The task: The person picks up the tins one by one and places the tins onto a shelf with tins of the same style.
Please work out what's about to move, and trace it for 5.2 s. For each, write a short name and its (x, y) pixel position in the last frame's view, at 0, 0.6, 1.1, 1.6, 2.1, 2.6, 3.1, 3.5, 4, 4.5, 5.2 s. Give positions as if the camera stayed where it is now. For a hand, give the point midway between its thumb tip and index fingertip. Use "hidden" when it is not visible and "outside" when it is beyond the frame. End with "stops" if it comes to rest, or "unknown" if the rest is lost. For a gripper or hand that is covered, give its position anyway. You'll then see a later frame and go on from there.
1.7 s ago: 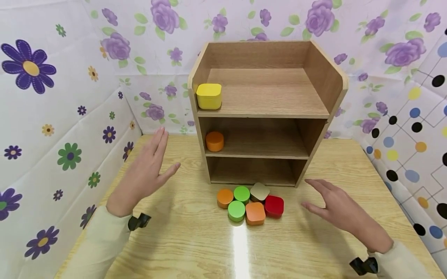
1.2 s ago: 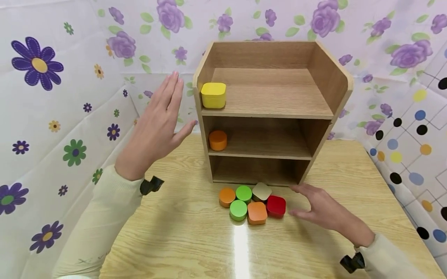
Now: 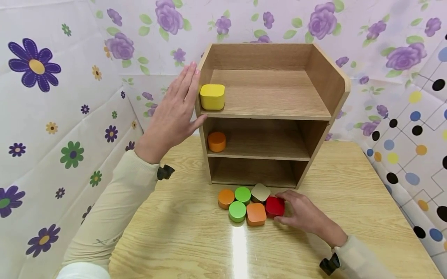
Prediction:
red square tin: (275, 207) (275, 207) (277, 206) (275, 198) (268, 180) (263, 158) (256, 121) (252, 99) (247, 93) (242, 98) (242, 98)
right hand: (271, 205) (271, 205) (273, 204) (270, 196) (265, 179) (261, 157) (254, 120) (250, 98) (245, 92) (239, 97) (244, 94)

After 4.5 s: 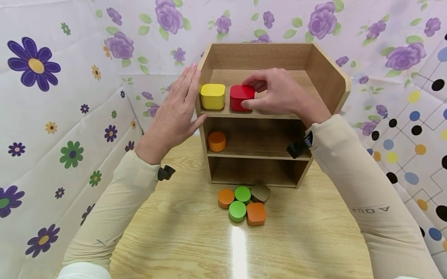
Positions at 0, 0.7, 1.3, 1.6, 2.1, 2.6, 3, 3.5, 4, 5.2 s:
right hand: (240, 96) (245, 93) (260, 99) (269, 115) (273, 150) (270, 176) (267, 188) (262, 194) stops

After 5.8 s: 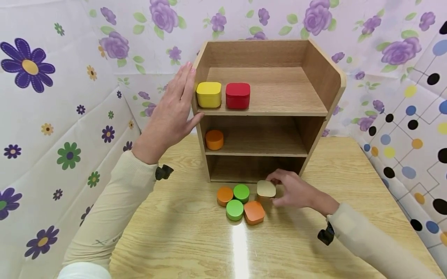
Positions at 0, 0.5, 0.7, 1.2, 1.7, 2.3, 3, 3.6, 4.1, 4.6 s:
gold square tin: (266, 191) (272, 188) (273, 180) (275, 151) (276, 115) (271, 94) (266, 95) stops
right hand: (265, 190) (271, 187) (273, 179) (275, 150) (276, 115) (272, 95) (266, 94) (268, 95) (271, 91) (284, 97)

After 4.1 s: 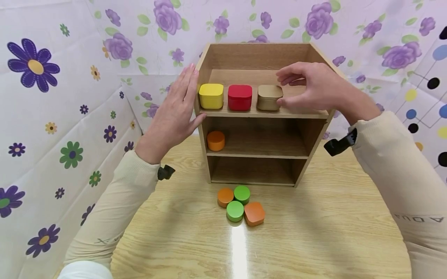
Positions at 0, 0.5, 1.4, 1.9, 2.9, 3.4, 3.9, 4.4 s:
orange square tin: (254, 214) (254, 214) (254, 214) (254, 214) (255, 214) (256, 216) (261, 215) (269, 211)
right hand: (273, 93) (286, 99) (265, 176) (257, 201) (251, 213) (252, 214) (257, 213) (265, 210)

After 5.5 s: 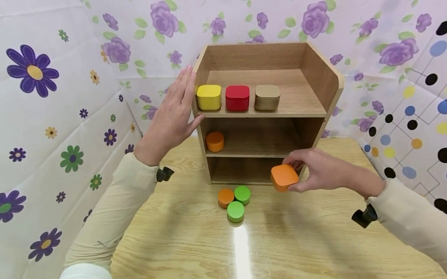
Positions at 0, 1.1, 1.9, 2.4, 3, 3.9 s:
orange square tin: (284, 177) (305, 117) (308, 91) (306, 90) (303, 94) (302, 98)
right hand: (281, 178) (305, 121) (306, 94) (304, 91) (300, 94) (299, 97)

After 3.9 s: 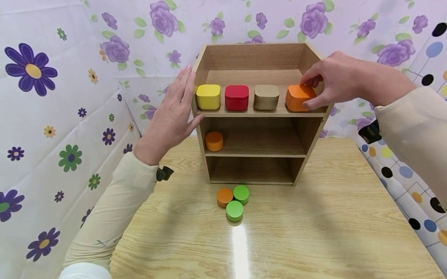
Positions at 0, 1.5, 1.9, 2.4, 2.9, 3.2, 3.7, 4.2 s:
right hand: (298, 97) (270, 151) (257, 174) (247, 185) (240, 192) stops

